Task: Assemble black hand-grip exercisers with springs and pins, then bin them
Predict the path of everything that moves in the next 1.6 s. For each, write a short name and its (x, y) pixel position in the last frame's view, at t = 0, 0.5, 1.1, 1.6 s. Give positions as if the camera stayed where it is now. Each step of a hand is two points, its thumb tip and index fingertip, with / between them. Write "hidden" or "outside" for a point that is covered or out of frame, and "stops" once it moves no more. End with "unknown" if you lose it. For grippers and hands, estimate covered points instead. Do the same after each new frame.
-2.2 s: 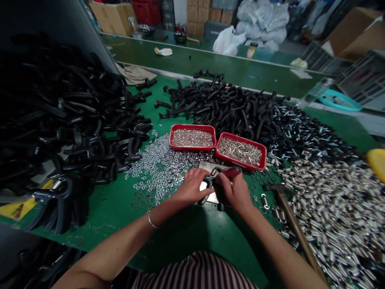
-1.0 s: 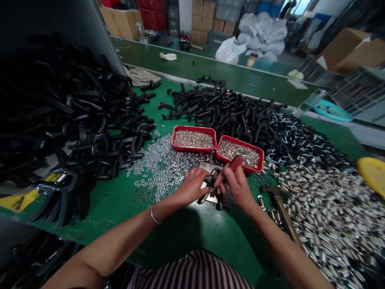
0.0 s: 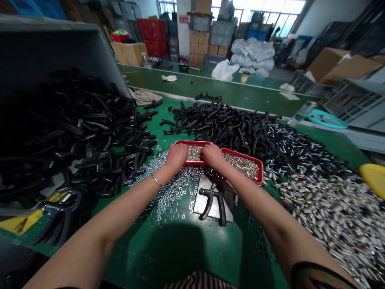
left hand: (184, 151)/(185, 151) (185, 150)/(186, 150) (185, 151)/(187, 149) (206, 179)/(205, 180)
right hand: (202, 155)/(202, 156) (206, 152)/(203, 152) (217, 195)/(215, 197) (216, 197)/(214, 197)

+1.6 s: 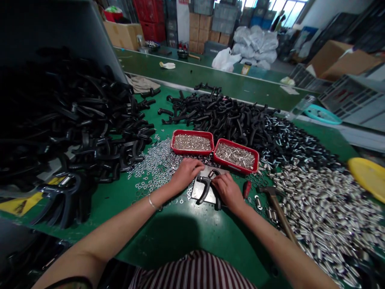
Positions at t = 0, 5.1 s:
right hand: (213, 183)/(211, 184) (216, 246)/(211, 240)

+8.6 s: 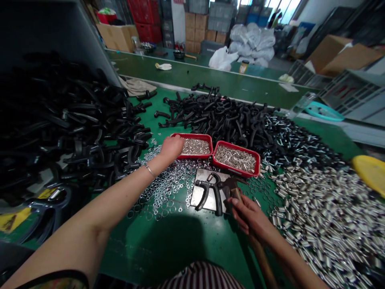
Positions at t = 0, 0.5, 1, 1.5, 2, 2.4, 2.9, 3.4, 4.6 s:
wooden-handled hammer: (247, 220) (251, 223) (246, 217) (242, 218) (242, 217) (242, 218) (242, 219) (242, 219) (240, 193)
left hand: (179, 144)/(180, 144) (181, 141)/(180, 141) (212, 168)/(212, 170) (197, 155)/(199, 154) (187, 146)/(186, 148) (188, 142)/(189, 141) (210, 171)/(212, 170) (213, 171)/(215, 173) (209, 195)/(213, 191)
right hand: (234, 198)/(230, 202) (244, 205)/(238, 202) (239, 199)/(235, 196) (237, 200)/(234, 197) (237, 199)/(234, 197) (237, 199)/(234, 197) (237, 199)/(235, 197) (238, 199)/(235, 197) (231, 179)/(229, 185)

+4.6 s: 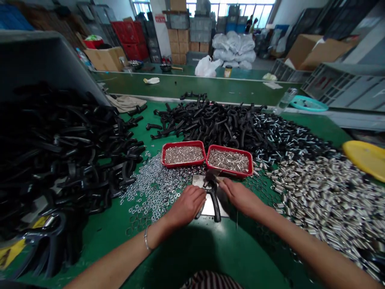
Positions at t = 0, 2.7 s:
stack of black hand-grip exercisers: (45, 241) outside
left hand: (205, 201)/(209, 196) outside/(29, 284)
right hand: (224, 182)/(223, 188) (20, 263)/(25, 248)

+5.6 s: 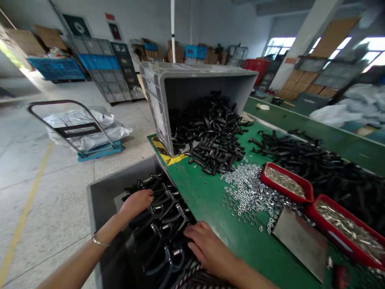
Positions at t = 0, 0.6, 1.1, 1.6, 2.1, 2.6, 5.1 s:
silver coil spring: hidden hidden hidden hidden outside (372, 271) hidden
left hand: (155, 199)/(157, 198) (209, 171)/(214, 170) (256, 212)/(263, 214) (266, 226)/(263, 227) (340, 257)/(323, 249) (377, 272)/(358, 261) (338, 239)/(320, 236)
right hand: (189, 245)/(181, 234) (245, 263)/(235, 253) (292, 285)/(279, 269) outside outside outside (365, 258)/(344, 250)

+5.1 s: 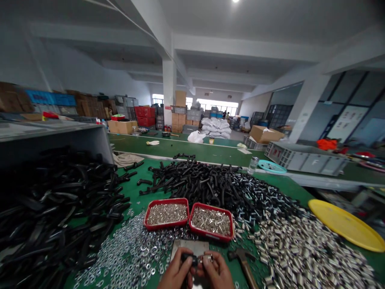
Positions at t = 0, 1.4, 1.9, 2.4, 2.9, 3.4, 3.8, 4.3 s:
black grip handle piece: (191, 261) (195, 252) (198, 257) (190, 254) (189, 257) (191, 262) (195, 249) (194, 249)
silver coil spring: hidden (189, 236) (191, 234) (184, 229) (185, 229) (189, 233) stops
left hand: (194, 254)/(194, 255) (194, 237)/(197, 239) (194, 237)/(198, 239) (192, 231)/(194, 237) (192, 230)/(194, 236) (196, 237)/(198, 241) (197, 241)/(196, 246) (195, 238)/(197, 241)
right hand: (206, 257)/(206, 254) (206, 246)/(204, 244) (198, 254)/(199, 250) (246, 231)/(245, 228) (232, 241)/(231, 233) (203, 261)/(203, 256) (201, 249)/(199, 274) (198, 252)/(195, 270)

